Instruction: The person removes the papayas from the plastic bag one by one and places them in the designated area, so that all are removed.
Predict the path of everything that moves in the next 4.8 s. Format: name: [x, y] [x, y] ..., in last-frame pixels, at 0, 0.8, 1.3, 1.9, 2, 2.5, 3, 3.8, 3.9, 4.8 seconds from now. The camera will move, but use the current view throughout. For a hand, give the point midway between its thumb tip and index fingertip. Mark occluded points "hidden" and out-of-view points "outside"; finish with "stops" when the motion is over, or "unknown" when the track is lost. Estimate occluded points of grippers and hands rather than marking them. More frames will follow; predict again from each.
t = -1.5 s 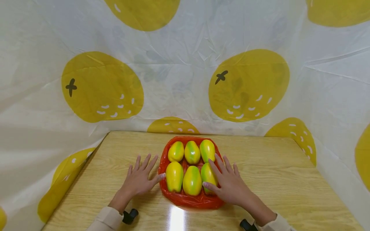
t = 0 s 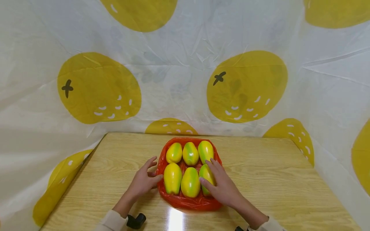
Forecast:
yellow-green papaya: [208, 180] [207, 179] [209, 179] [212, 174] [213, 173] [215, 169] [219, 165] [225, 161] [225, 160] [231, 159]
left hand: [163, 167] [166, 170] [166, 173] [166, 174] stops
right hand: [206, 170] [206, 173] [209, 173] [213, 167] [214, 166] [216, 162] [221, 158] [226, 155] [227, 154] [233, 153]

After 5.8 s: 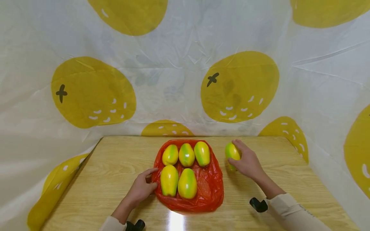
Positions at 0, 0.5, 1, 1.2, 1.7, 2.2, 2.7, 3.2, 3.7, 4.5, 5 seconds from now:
yellow-green papaya: [233, 157] [238, 155] [241, 154] [243, 154] [247, 152] [249, 151] [251, 151] [255, 150] [257, 150] [262, 151] [263, 152]
right hand: [236, 150] [240, 149] [243, 149] [244, 149] [248, 147] [250, 146] [253, 146] [257, 146] [258, 145] [263, 145] [265, 146]

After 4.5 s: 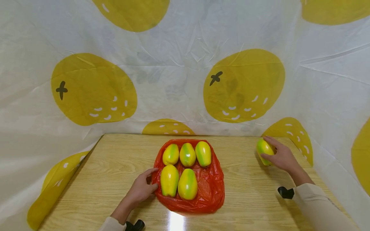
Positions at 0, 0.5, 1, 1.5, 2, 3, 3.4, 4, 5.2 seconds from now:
yellow-green papaya: [265, 152] [266, 154] [267, 154] [268, 155] [268, 155] [269, 156] stops
right hand: [267, 147] [268, 148] [269, 148] [270, 149] [271, 150] [271, 150] [271, 150] [266, 149] [251, 153]

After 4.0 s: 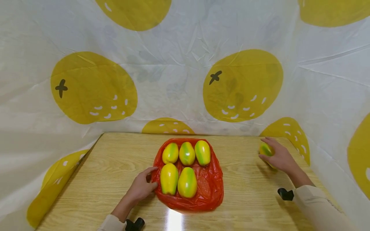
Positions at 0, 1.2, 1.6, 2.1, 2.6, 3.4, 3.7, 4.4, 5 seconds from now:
right hand: [265, 148] [250, 152] [246, 155] [240, 159] [234, 162] [224, 166] [219, 168] [212, 172] [202, 176]

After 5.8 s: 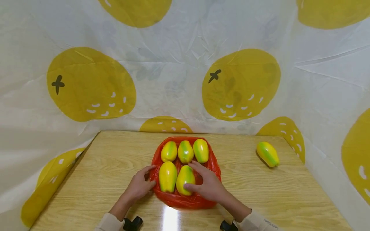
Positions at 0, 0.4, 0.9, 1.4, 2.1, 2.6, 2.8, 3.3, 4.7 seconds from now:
yellow-green papaya: [186, 180] [186, 180] [186, 180] [187, 180] [193, 177] [197, 175] [199, 174] [205, 171] [222, 165]
right hand: [189, 175] [184, 176] [181, 177] [183, 178] [189, 175] [194, 174] [196, 173] [203, 170] [220, 163]

